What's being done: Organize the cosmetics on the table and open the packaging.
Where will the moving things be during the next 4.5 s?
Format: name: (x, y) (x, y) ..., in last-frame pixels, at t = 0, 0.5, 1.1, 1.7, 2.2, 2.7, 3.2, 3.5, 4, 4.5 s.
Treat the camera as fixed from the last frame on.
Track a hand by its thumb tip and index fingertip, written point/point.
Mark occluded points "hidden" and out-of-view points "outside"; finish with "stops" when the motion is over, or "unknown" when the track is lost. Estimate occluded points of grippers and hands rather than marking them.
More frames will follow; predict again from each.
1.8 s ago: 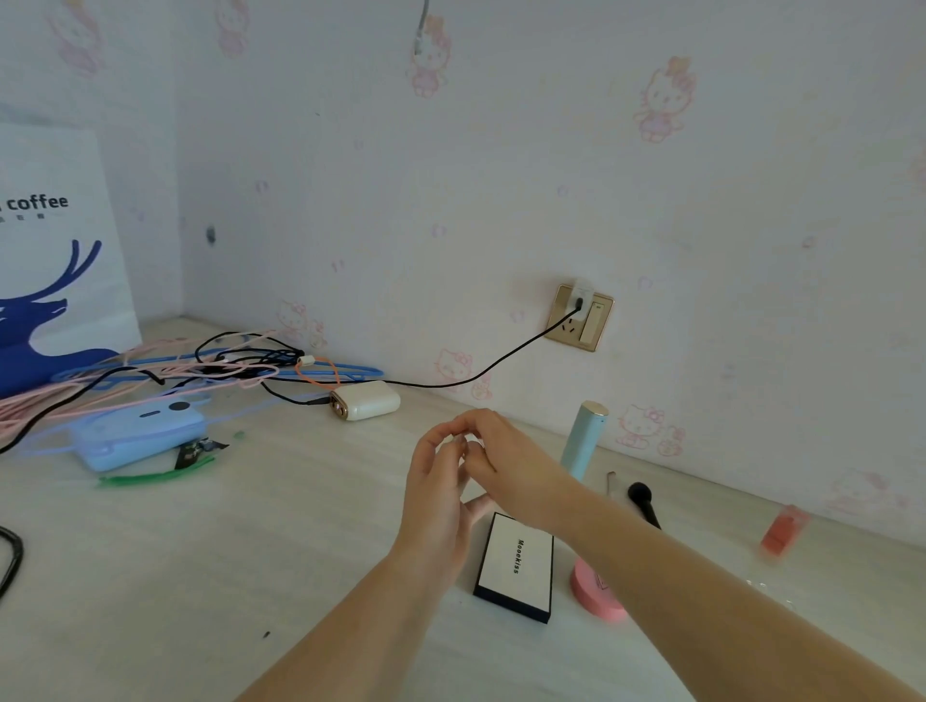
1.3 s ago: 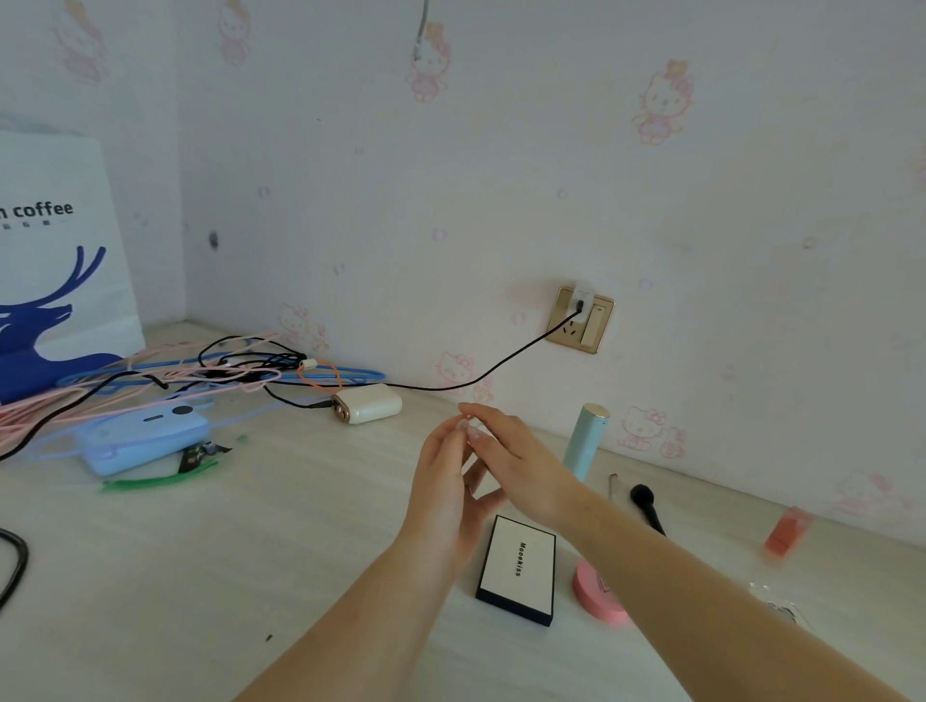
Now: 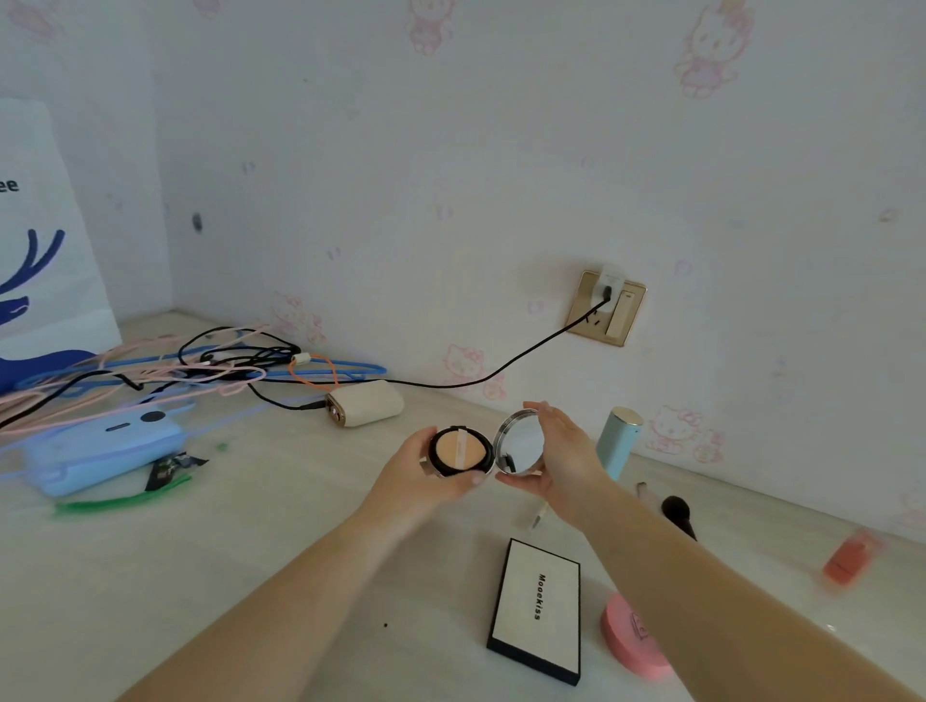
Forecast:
silver round cushion compact: (470, 450) (475, 468) (476, 476) (499, 480) stops
coral lip gloss bottle: (843, 566) (843, 566) (843, 566) (843, 566) (843, 566) (848, 569) (846, 530) (835, 496) (768, 500) (715, 522)
coral lip gloss applicator cap: (862, 544) (862, 544) (862, 544) (862, 544) (862, 544) (860, 542) (888, 527) (876, 525) (792, 481) (765, 515)
left hand: (489, 474)/(445, 433) (484, 500)/(457, 476) (484, 503)/(447, 482) (562, 435)/(553, 415) (832, 542)/(816, 513) (878, 583)/(835, 534) (870, 544)/(849, 525) (850, 497)/(819, 473) (790, 514)/(797, 504) (746, 541)/(750, 517)
right hand: (535, 411)/(518, 409) (536, 432)/(518, 431) (519, 420)/(514, 429) (606, 439)/(618, 401) outside (844, 550)/(852, 520) (906, 522)/(918, 502) (883, 529)/(891, 516) (813, 468)/(801, 478) (767, 521)/(761, 505)

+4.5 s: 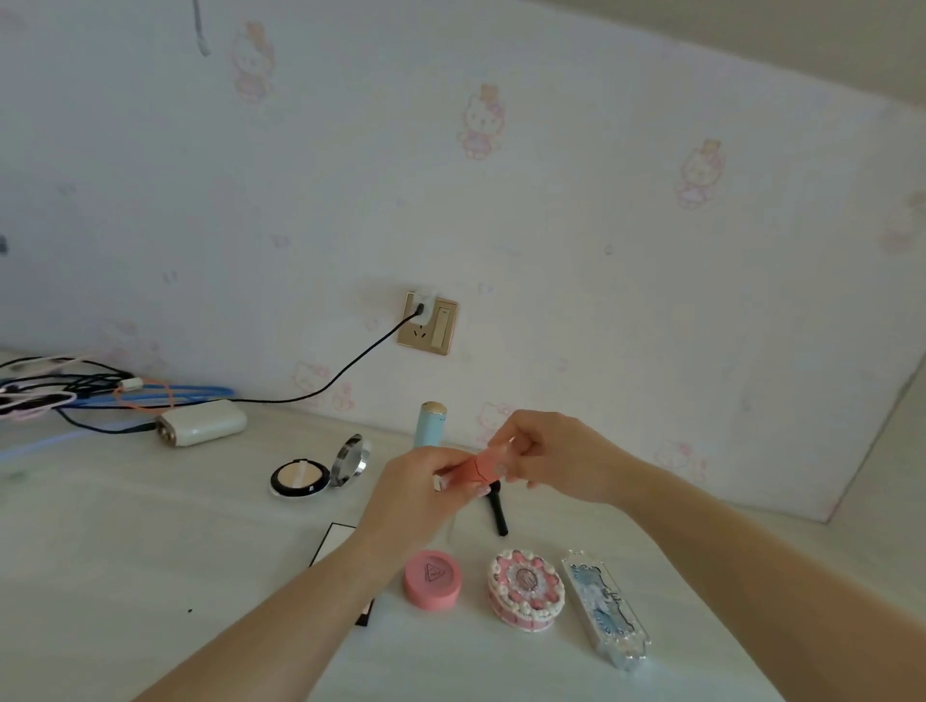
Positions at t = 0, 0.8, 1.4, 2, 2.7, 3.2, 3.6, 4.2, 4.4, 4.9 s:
coral lip gloss bottle: (466, 472) (430, 477) (409, 489) (368, 483) (232, 477) (229, 483) stops
coral lip gloss applicator cap: (496, 460) (460, 464) (452, 476) (445, 461) (299, 477) (268, 498) (263, 497) (248, 493) stops
left hand: (485, 482)/(489, 464) (448, 479)/(451, 475) (429, 492)/(431, 495) (390, 489)/(395, 482) (240, 489)/(240, 476) (234, 491)/(235, 476) (234, 501)/(232, 477) (230, 494)/(225, 473) (226, 496)/(220, 466) (232, 454)/(227, 439)
right hand: (497, 464)/(492, 453) (438, 442)/(454, 464) (439, 468)/(450, 475) (445, 467)/(428, 445) (290, 498)/(298, 480) (257, 510)/(271, 494) (256, 502)/(272, 484) (242, 498)/(259, 478) (252, 496)/(265, 473) (314, 490)/(313, 474)

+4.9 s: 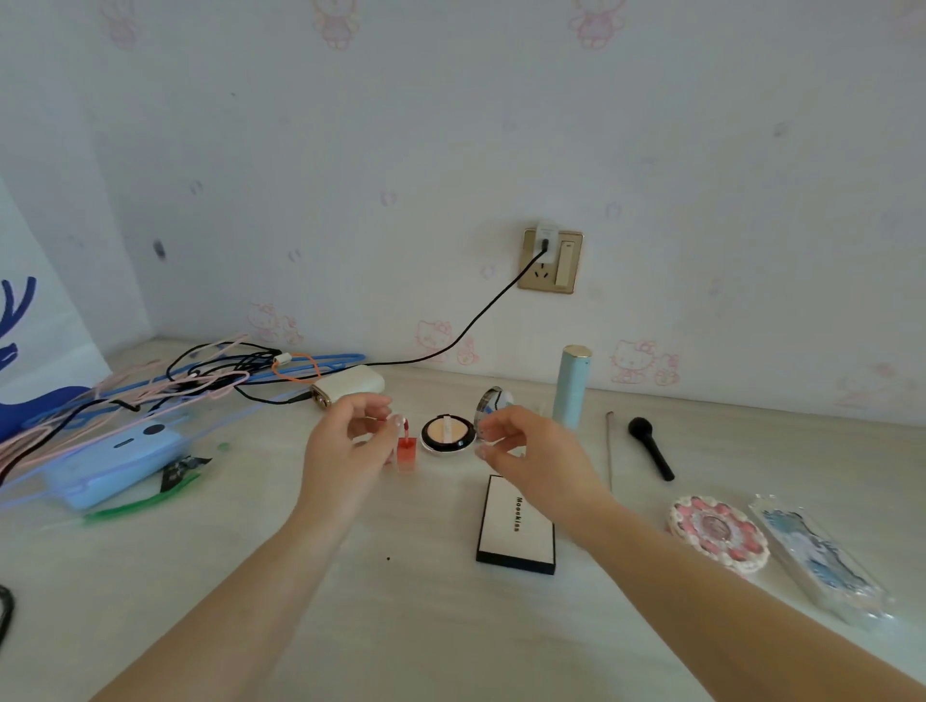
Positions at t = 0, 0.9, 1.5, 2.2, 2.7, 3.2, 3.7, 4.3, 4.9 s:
light blue pump bottle: (567, 408) (569, 409) (618, 383) (589, 411) (396, 448) (333, 461) (350, 455) (358, 452) (371, 446)
light blue cap with gold top: (574, 365) (574, 364) (640, 347) (665, 351) (501, 433) (407, 475) (404, 477) stops
left hand: (397, 416)/(392, 403) (583, 386)/(544, 355) (636, 384)/(634, 358) (609, 407)/(604, 379) (411, 444)/(414, 414) (347, 444)/(343, 425) (370, 463)/(357, 432) (385, 474)/(352, 430) (479, 407)/(459, 347)
right hand: (478, 446)/(476, 430) (598, 377)/(599, 349) (615, 362)/(627, 349) (656, 360)/(650, 347) (489, 433)/(493, 402) (393, 485)/(400, 449) (389, 492)/(402, 445) (377, 498)/(409, 437) (521, 440)/(579, 359)

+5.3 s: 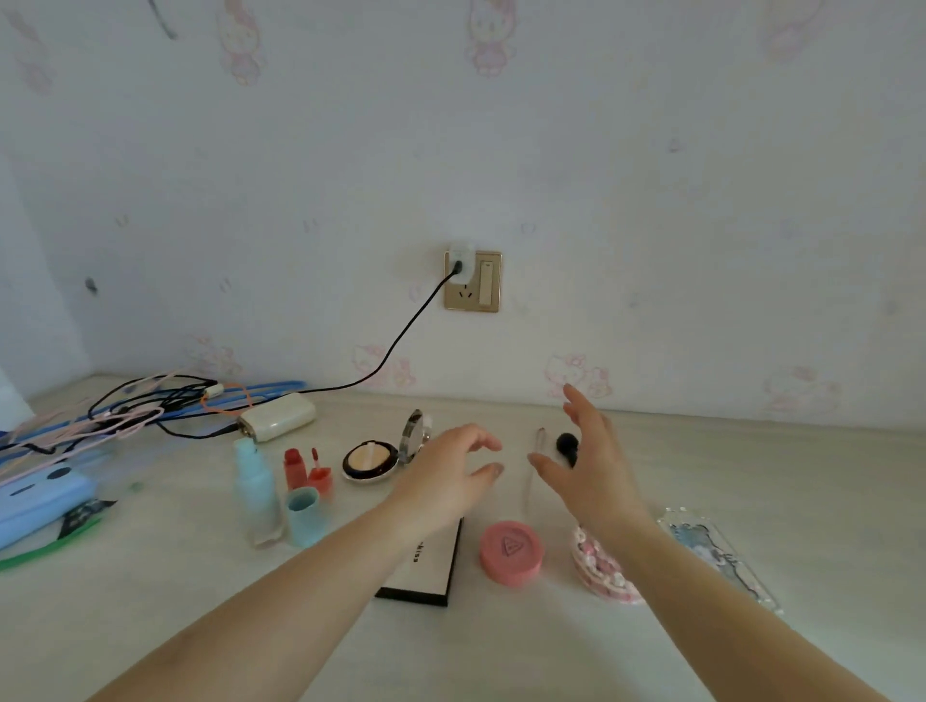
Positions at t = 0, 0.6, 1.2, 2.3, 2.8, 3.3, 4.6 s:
slim cream makeup brush: (463, 446) (493, 437) (558, 408) (553, 507) (520, 453) (498, 477) (501, 452)
clear plastic brush sleeve: hidden hidden (563, 367) (465, 312) hidden hidden hidden
left hand: (501, 468)/(503, 449) (469, 455)/(478, 443) (553, 429)/(549, 422) (469, 300)/(477, 311) (479, 457)/(485, 457) (470, 465)/(477, 452) (510, 448)/(513, 431)
right hand: (529, 456)/(562, 383) (548, 459)/(565, 393) (558, 411)/(552, 395) (540, 494)/(530, 487) (517, 440)/(503, 435) (482, 465)/(490, 440) (575, 414)/(570, 407)

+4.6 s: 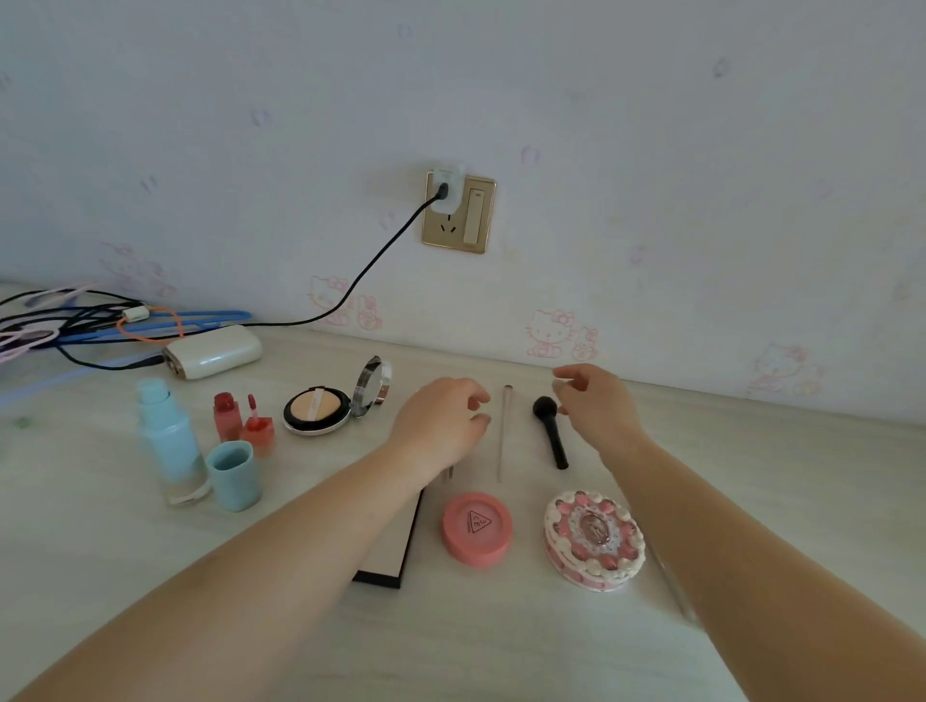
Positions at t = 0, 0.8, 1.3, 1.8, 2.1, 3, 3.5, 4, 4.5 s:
thin pale pink eye brush: (503, 431) (546, 429) (570, 460) (554, 455) stops
black powder brush: (551, 431) (602, 407) (576, 420) (585, 373) (579, 380) (551, 427) stops
black and cream contour palette: (391, 540) (391, 540) (391, 540) (391, 540) (391, 540) (391, 540) (391, 540) (367, 523) (363, 506)
left hand: (484, 411)/(488, 392) (512, 422)/(528, 409) (535, 440)/(549, 441) (548, 400)/(540, 383) (543, 397)/(546, 391) (517, 420)/(524, 408) (450, 419)/(458, 394) (341, 506)/(337, 452) (328, 508)/(344, 483)
right hand: (559, 379)/(553, 370) (607, 433)/(607, 421) (599, 431)/(580, 420) (565, 393)/(562, 386) (565, 388)/(565, 378) (573, 432)/(567, 422) (562, 418)/(581, 370) (346, 547)/(388, 451) (318, 537)/(355, 468)

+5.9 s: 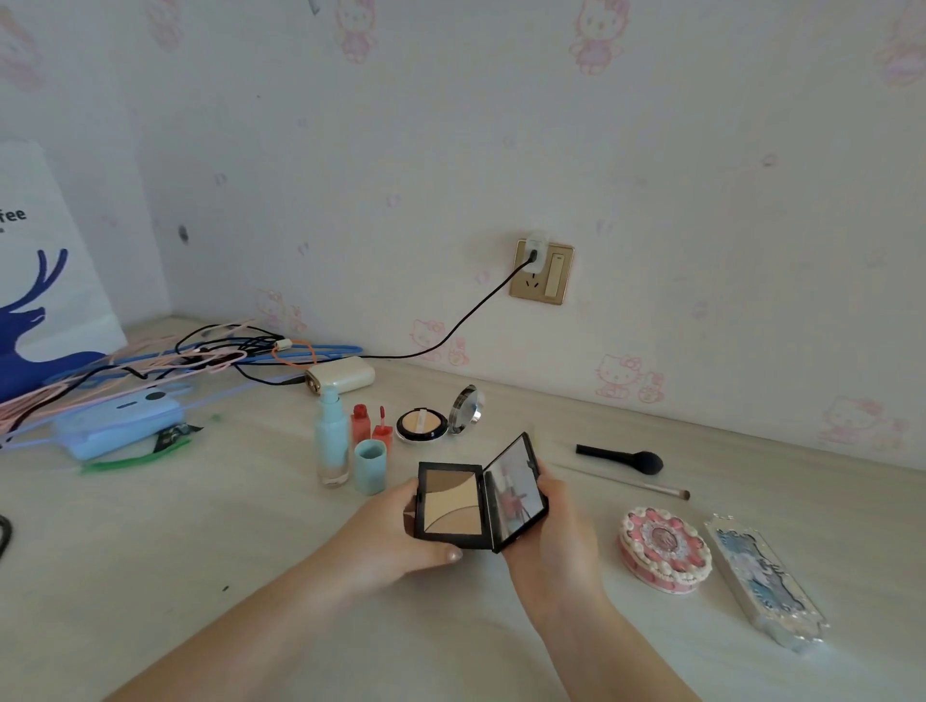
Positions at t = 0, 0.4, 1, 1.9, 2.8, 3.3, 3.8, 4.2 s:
black and cream contour palette: (477, 502) (471, 509) (454, 499) (472, 504) (465, 501) stops
pink round blush compact: (570, 525) (570, 525) (570, 525) (570, 525) (602, 468) (596, 473) (594, 488) (578, 511)
left hand: (459, 559)/(465, 493) (443, 561)/(447, 504) (420, 524)/(418, 497) (508, 534)/(507, 485) (588, 460)/(611, 447) (599, 468)/(592, 447) (577, 492)/(582, 457) (597, 548)/(564, 503)
right hand: (525, 479)/(515, 469) (514, 490)/(507, 467) (507, 494)/(491, 471) (586, 494)/(568, 459) (593, 489)/(592, 424) (616, 482)/(581, 471) (637, 442)/(603, 427) (604, 445)/(580, 447)

